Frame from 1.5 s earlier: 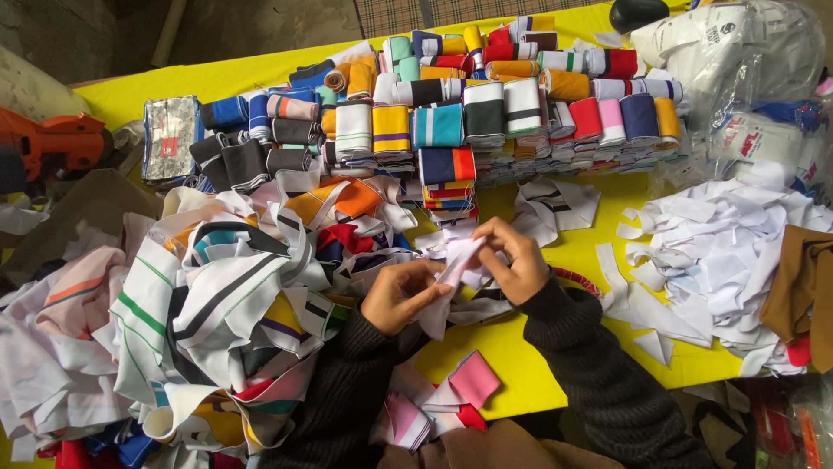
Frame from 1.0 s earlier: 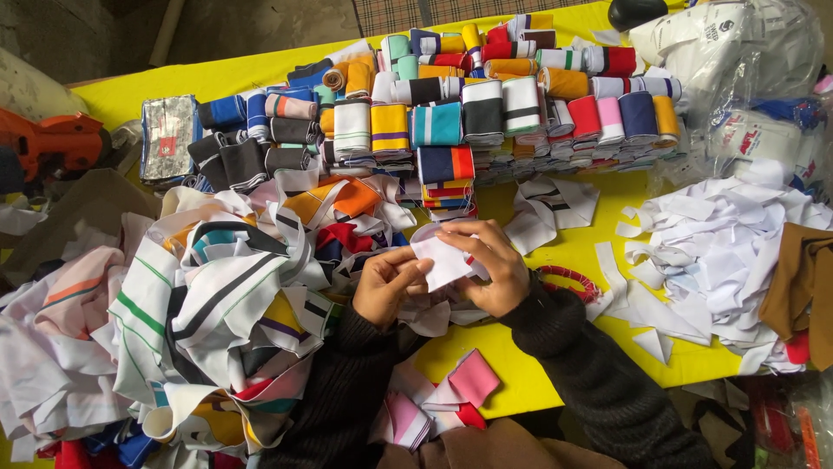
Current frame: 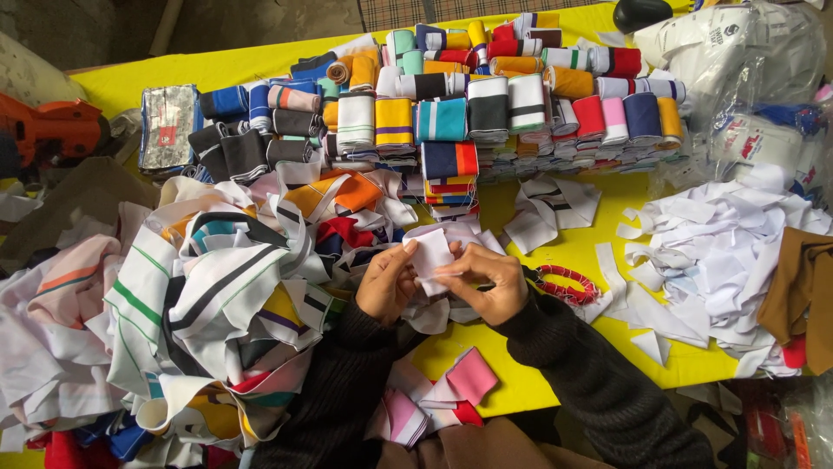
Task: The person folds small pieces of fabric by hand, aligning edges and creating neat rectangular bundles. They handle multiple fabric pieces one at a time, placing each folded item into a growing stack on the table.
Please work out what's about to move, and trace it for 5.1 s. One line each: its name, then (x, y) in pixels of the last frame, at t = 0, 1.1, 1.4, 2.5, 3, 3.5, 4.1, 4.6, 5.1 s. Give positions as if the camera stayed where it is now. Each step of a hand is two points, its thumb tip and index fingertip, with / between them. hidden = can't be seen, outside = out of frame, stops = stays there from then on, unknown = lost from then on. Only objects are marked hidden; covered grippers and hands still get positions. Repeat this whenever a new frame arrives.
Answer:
left hand: (415, 240)/(431, 245) (426, 255)/(429, 228) (425, 248)/(430, 226) (434, 255)/(439, 237) (427, 246)/(431, 230) (418, 248)/(424, 234) (441, 254)/(448, 231) (430, 249)/(432, 231) (419, 246)/(426, 234)
right hand: (437, 279)/(435, 274) (443, 265)/(454, 245) (453, 260)/(435, 260) (448, 257)/(448, 243) (437, 281)/(437, 258) (439, 280)/(431, 280) (445, 261)/(445, 252) (438, 267)/(440, 238) (442, 272)/(428, 271)

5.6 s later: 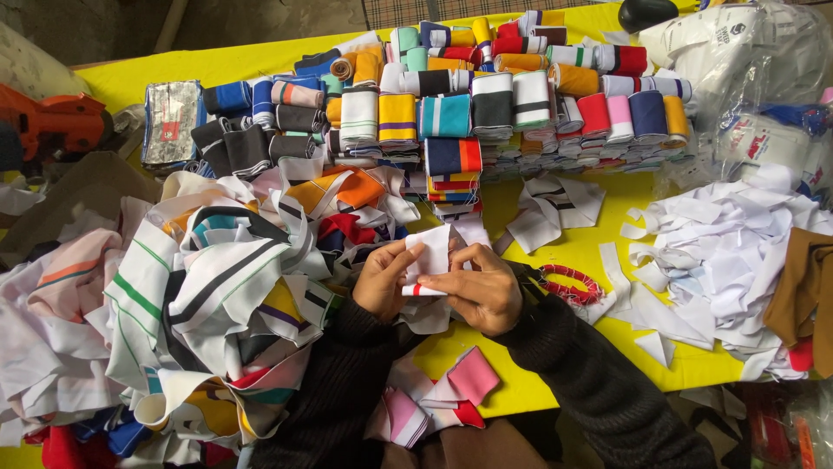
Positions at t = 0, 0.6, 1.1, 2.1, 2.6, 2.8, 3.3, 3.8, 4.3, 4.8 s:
white fabric strip with red stripe: (427, 262) (425, 244) (424, 243) (429, 261) (435, 255) (422, 249) (425, 246) (428, 256) (437, 251) (428, 250)
left hand: (422, 246)/(431, 234) (422, 245)/(423, 222) (415, 240)/(418, 221) (415, 245)/(429, 239) (432, 255)/(439, 235) (417, 249)/(425, 230) (417, 246)/(424, 229) (416, 246)/(428, 234) (437, 264)/(441, 236) (423, 248)/(427, 228)
right hand: (439, 284)/(422, 283) (440, 269)/(457, 228) (425, 289)/(437, 223) (444, 279)/(434, 270) (447, 269)/(452, 248) (440, 277)/(474, 213) (454, 257)/(452, 224) (443, 275)/(434, 269) (449, 258)/(452, 248) (433, 275)/(433, 241)

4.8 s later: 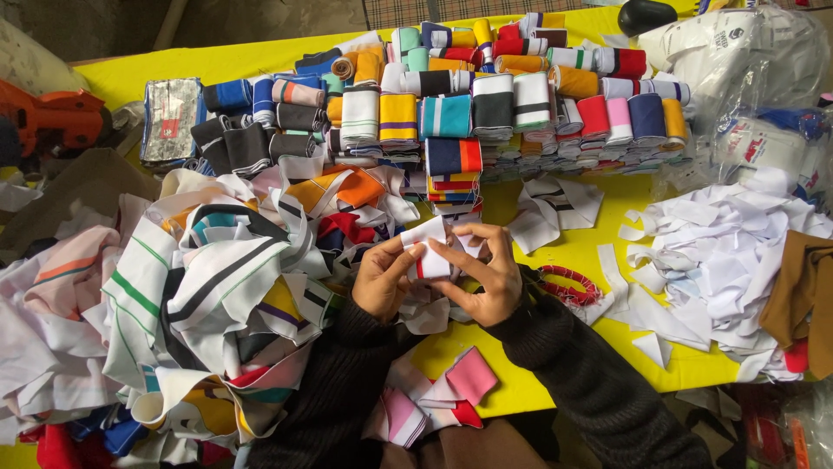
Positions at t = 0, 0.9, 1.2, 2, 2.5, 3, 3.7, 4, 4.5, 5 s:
left hand: (422, 248)/(426, 229) (414, 255)/(425, 243) (418, 256)/(432, 245) (420, 245)/(418, 222) (427, 251)/(423, 229) (417, 246)/(421, 236) (427, 251)/(424, 227) (426, 249)/(422, 226) (420, 248)/(424, 232) (419, 243)/(431, 230)
right hand: (432, 276)/(432, 242) (448, 268)/(437, 262) (450, 262)/(448, 252) (425, 280)/(450, 217) (452, 261)/(441, 246) (438, 279)/(426, 272) (432, 277)/(460, 215) (421, 290)/(445, 221) (442, 272)/(429, 268) (445, 266)/(439, 250)

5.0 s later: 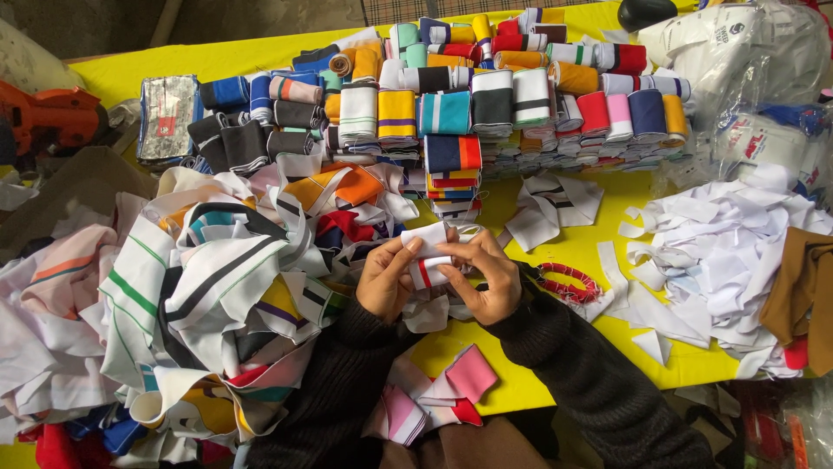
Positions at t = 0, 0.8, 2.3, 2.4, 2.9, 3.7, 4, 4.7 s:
white fabric strip with red stripe: (428, 255) (416, 244) (438, 246) (427, 247) (426, 244) (433, 254) (439, 252) (428, 237)
left hand: (419, 240)/(432, 227) (417, 242)/(415, 222) (436, 256)/(440, 233) (426, 248)/(428, 226) (423, 244)/(428, 223) (429, 254)/(438, 237) (421, 258)/(434, 238) (423, 246)/(421, 222)
right hand: (446, 264)/(440, 247) (417, 286)/(442, 217) (454, 255)/(464, 221) (455, 259)/(474, 211) (448, 263)/(454, 219) (450, 270)/(441, 262) (455, 257)/(446, 248) (417, 292)/(457, 219)

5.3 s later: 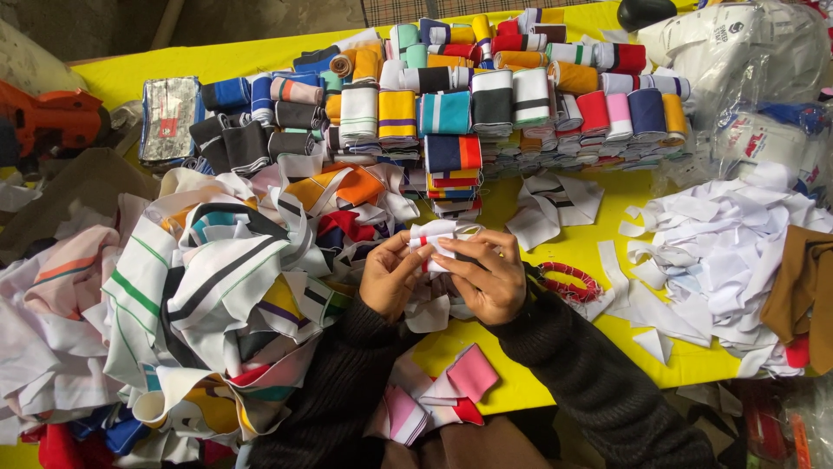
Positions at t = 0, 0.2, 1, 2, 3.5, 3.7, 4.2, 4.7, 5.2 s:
white fabric strip with red stripe: (433, 245) (432, 251) (447, 250) (470, 212) (455, 143) stops
navy and pale blue fabric strip: hidden hidden hidden hidden hidden (435, 260) (477, 230) (464, 234) (442, 236)
left hand: (427, 247)/(429, 233) (427, 246)/(432, 234) (444, 259)/(450, 245) (412, 235)/(407, 207) (377, 227)/(378, 208) (382, 224)/(383, 206) (448, 259)/(441, 242) (421, 231)/(435, 223) (449, 256)/(436, 235)
right hand: (448, 260)/(434, 261) (442, 267)/(431, 266) (457, 251)/(457, 242) (488, 209)/(501, 202) (408, 260)/(411, 242) (413, 254)/(424, 254) (543, 193)/(532, 204) (498, 209)/(494, 228) (498, 240)/(466, 207)

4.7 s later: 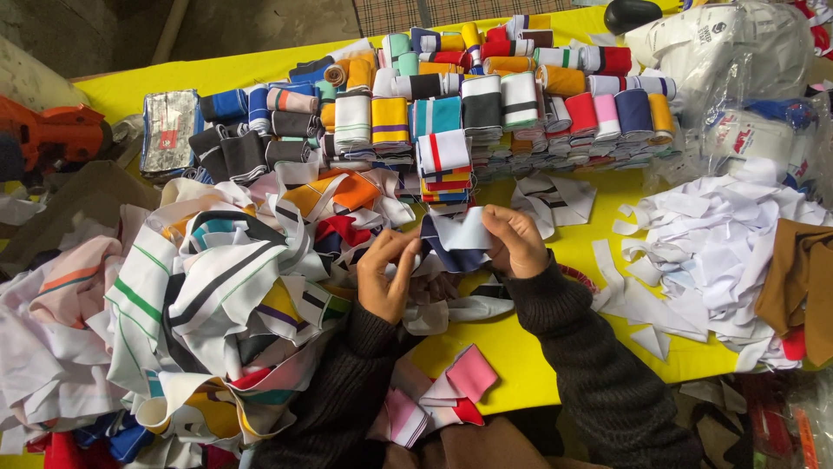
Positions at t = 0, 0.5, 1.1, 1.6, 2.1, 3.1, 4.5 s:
navy and pale blue fabric strip: (456, 240) (433, 243) (422, 256) (450, 239) (431, 256) (426, 243) (432, 252)
left hand: (412, 238)/(426, 230) (441, 262)/(427, 241) (409, 246)/(388, 206) (437, 259)/(407, 198) (426, 247)/(419, 215) (425, 251)/(412, 204) (405, 246)/(415, 224)
right hand: (489, 215)/(485, 234) (489, 245)/(456, 214) (449, 263)/(438, 241) (452, 236)/(456, 234) (451, 235)/(441, 223) (431, 263)/(434, 243) (438, 243)/(435, 241)

